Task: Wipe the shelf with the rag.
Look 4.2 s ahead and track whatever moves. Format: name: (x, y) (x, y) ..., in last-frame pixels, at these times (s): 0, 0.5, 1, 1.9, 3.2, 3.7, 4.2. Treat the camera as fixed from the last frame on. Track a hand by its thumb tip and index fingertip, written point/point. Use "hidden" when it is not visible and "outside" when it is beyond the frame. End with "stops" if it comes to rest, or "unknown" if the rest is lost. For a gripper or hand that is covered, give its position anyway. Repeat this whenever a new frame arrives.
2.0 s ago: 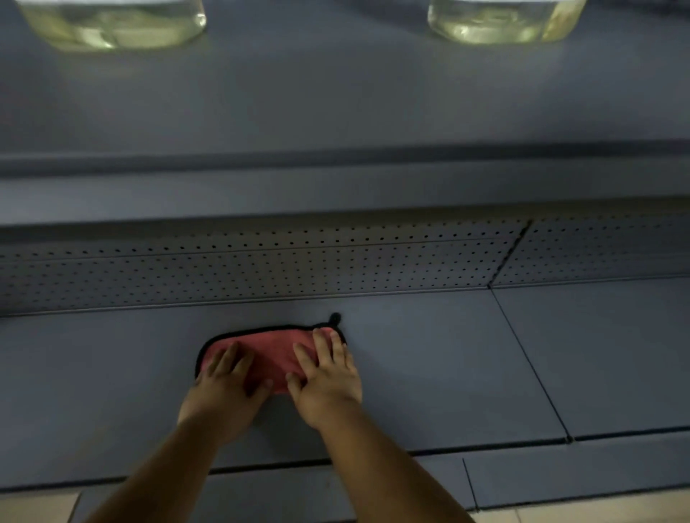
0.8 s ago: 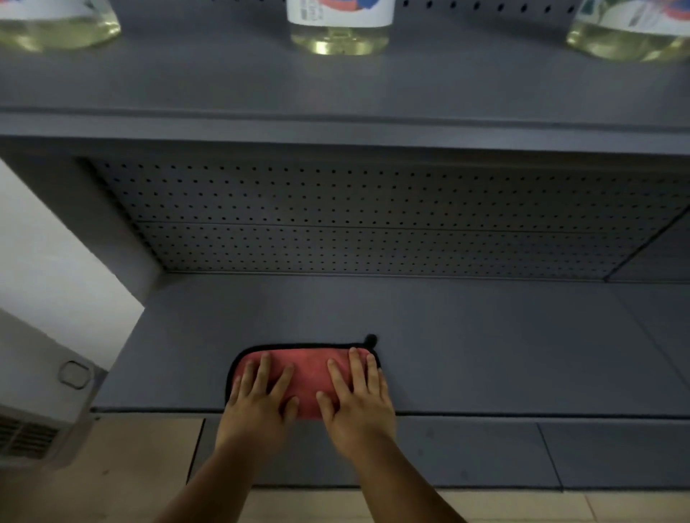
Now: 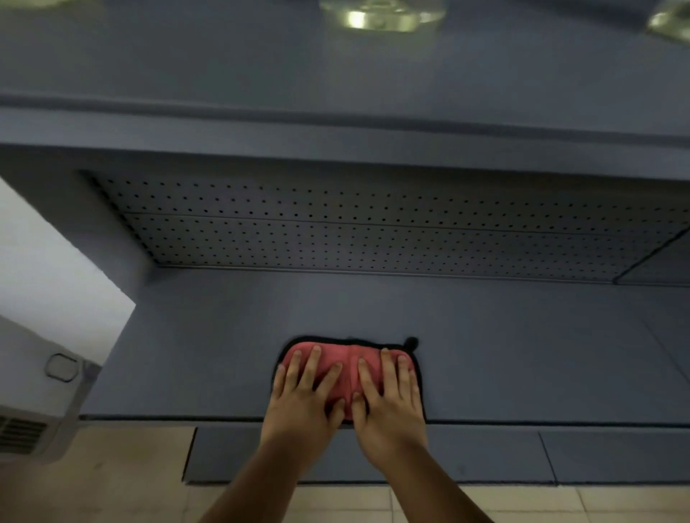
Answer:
pink rag with black trim: (347, 377) (176, 378) (284, 379) (281, 316) (459, 312) (366, 340) (399, 365)
left hand: (337, 413)/(330, 386) (154, 399)/(159, 355) (276, 399)/(277, 363) (276, 330)/(272, 297) (462, 330)/(449, 301) (358, 355)/(342, 325) (397, 386)/(385, 349)
right hand: (357, 401)/(363, 370) (178, 401)/(203, 376) (291, 395)/(313, 355) (289, 323)/(310, 295) (475, 318)/(483, 295) (379, 354)/(383, 319) (417, 385)/(421, 356)

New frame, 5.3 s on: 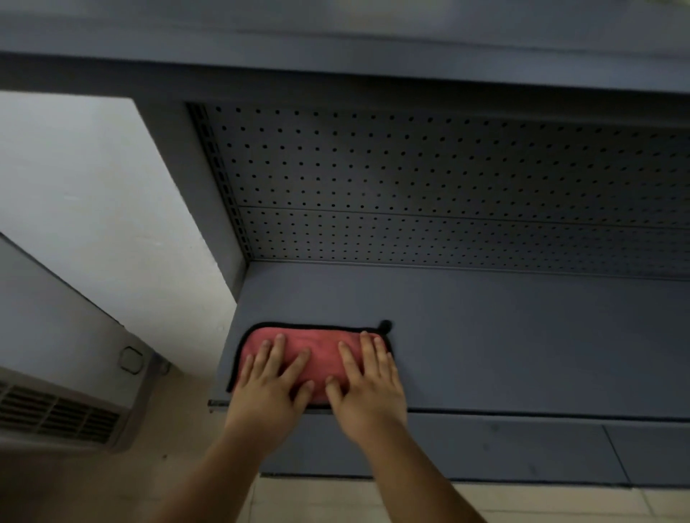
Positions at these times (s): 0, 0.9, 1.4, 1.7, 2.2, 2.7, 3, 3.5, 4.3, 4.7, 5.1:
pink rag with black trim: (313, 362) (340, 314) (486, 328) (438, 358) (424, 371) (416, 395) (472, 411) (669, 395) hidden hidden hidden
left hand: (312, 382)/(304, 346) (337, 329)/(323, 297) (489, 352)/(467, 318) (429, 384)/(411, 361) (416, 392)/(399, 354) (400, 420)/(397, 416) (430, 408)/(420, 390) (550, 378)/(535, 357) unknown
right hand: (332, 378)/(343, 335) (350, 327)/(363, 298) (494, 340)/(502, 311) (448, 392)/(446, 371) (436, 404)/(430, 368) (442, 449)/(430, 416) (494, 424)/(461, 410) (652, 425)/(612, 398) unknown

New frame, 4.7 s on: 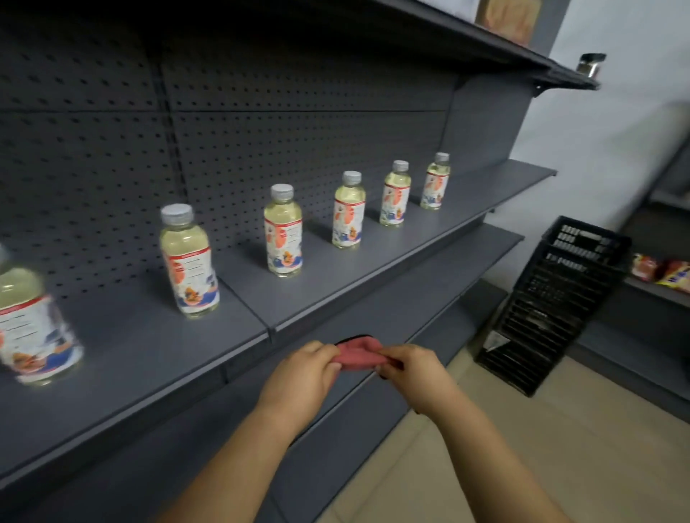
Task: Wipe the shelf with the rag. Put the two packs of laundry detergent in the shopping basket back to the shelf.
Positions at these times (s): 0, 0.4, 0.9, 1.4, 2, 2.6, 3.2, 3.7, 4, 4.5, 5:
pink rag with black trim: (358, 353) (468, 282) (528, 220) (514, 182) (505, 169) (500, 183) (504, 183) (513, 179) (531, 175) hidden hidden
left hand: (336, 357)/(338, 349) (451, 282)/(450, 280) (515, 219)/(514, 221) (505, 182)/(504, 185) (495, 175)/(486, 175) (489, 188)/(479, 189) (495, 191)/(484, 190) (500, 188)/(487, 187) (523, 185)/(494, 187) (532, 227)/(496, 232) (533, 373)/(519, 404)
right hand: (380, 368)/(369, 358) (483, 292)/(474, 289) (539, 226)/(532, 227) (522, 185)/(518, 187) (499, 176)/(490, 175) (491, 188)/(483, 188) (496, 188)/(486, 186) (498, 184)/(488, 181) (512, 182)/(500, 179) (518, 223)/(491, 210) (505, 338)/(458, 335)

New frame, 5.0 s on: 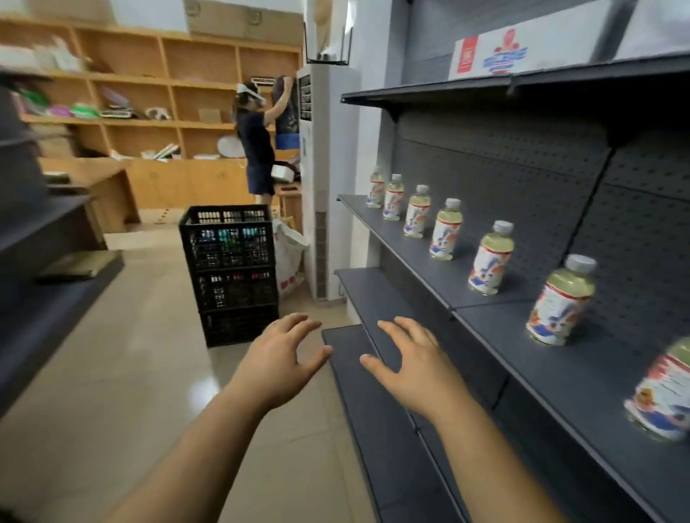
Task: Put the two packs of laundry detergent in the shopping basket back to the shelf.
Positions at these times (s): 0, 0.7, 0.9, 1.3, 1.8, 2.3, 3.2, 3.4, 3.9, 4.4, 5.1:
teal laundry detergent pack: hidden hidden hidden (217, 232) (217, 232) (217, 232) (217, 235) (216, 235) (216, 236) (213, 217) (251, 195)
teal laundry detergent pack: hidden hidden hidden (245, 232) (245, 232) (245, 232) (243, 232) (244, 233) (243, 232) (237, 212) (268, 200)
left hand: (331, 347)/(322, 318) (226, 238)/(223, 235) (232, 230)/(227, 223) (226, 197)/(220, 194) (220, 194)/(216, 192) (229, 218)/(224, 214) (225, 235)/(220, 228) (224, 234)/(220, 228) (224, 236)/(220, 228) (221, 217)/(218, 209) (255, 198)/(260, 186)
right hand: (365, 353)/(379, 317) (250, 238)/(262, 227) (251, 226)/(262, 218) (238, 193)/(245, 188) (229, 192)/(235, 192) (235, 218)/(242, 216) (235, 235)/(244, 230) (236, 236)/(244, 230) (236, 237)/(243, 229) (232, 216)/(241, 208) (264, 202)/(281, 194)

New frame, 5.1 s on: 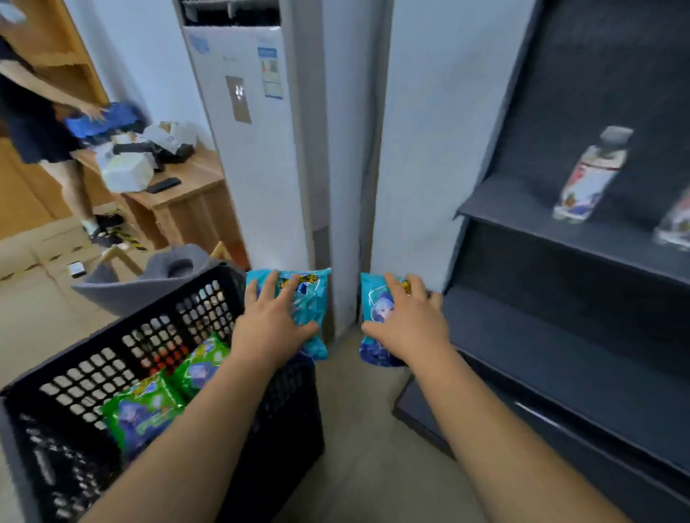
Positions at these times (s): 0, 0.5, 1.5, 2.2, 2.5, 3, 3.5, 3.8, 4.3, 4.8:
teal laundry detergent pack: (289, 311) (502, 340) (503, 331) (497, 330) stops
teal laundry detergent pack: (390, 318) (594, 378) (569, 361) (583, 366) stops
green laundry detergent pack: (202, 367) (202, 367) (202, 367) (202, 367) (202, 367) (202, 367) (202, 367) (202, 367) (203, 364) (198, 353)
left hand: (315, 320)/(296, 269) (525, 352)/(513, 307) (520, 338)/(513, 311) (525, 323)/(512, 304) (465, 294)/(448, 280) (251, 310)/(228, 298) (153, 374)/(123, 368) (165, 382)/(129, 372) (175, 388)/(136, 374) (161, 381)/(127, 363)
right hand: (363, 323)/(386, 272) (565, 368)/(603, 339) (552, 353)/(575, 337) (553, 339)/(567, 331) (479, 300)/(484, 293) (285, 292)/(289, 270) (186, 347)/(191, 325) (186, 377)/(181, 347) (190, 390)/(181, 355) (185, 371)/(176, 337)

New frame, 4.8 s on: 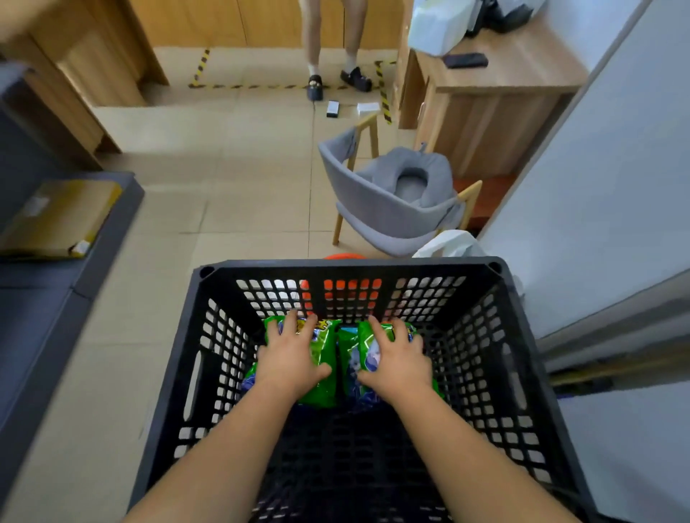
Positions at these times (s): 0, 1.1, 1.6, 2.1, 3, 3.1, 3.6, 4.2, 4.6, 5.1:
green laundry detergent pack: (300, 361) outside hidden hidden outside outside outside outside outside hidden

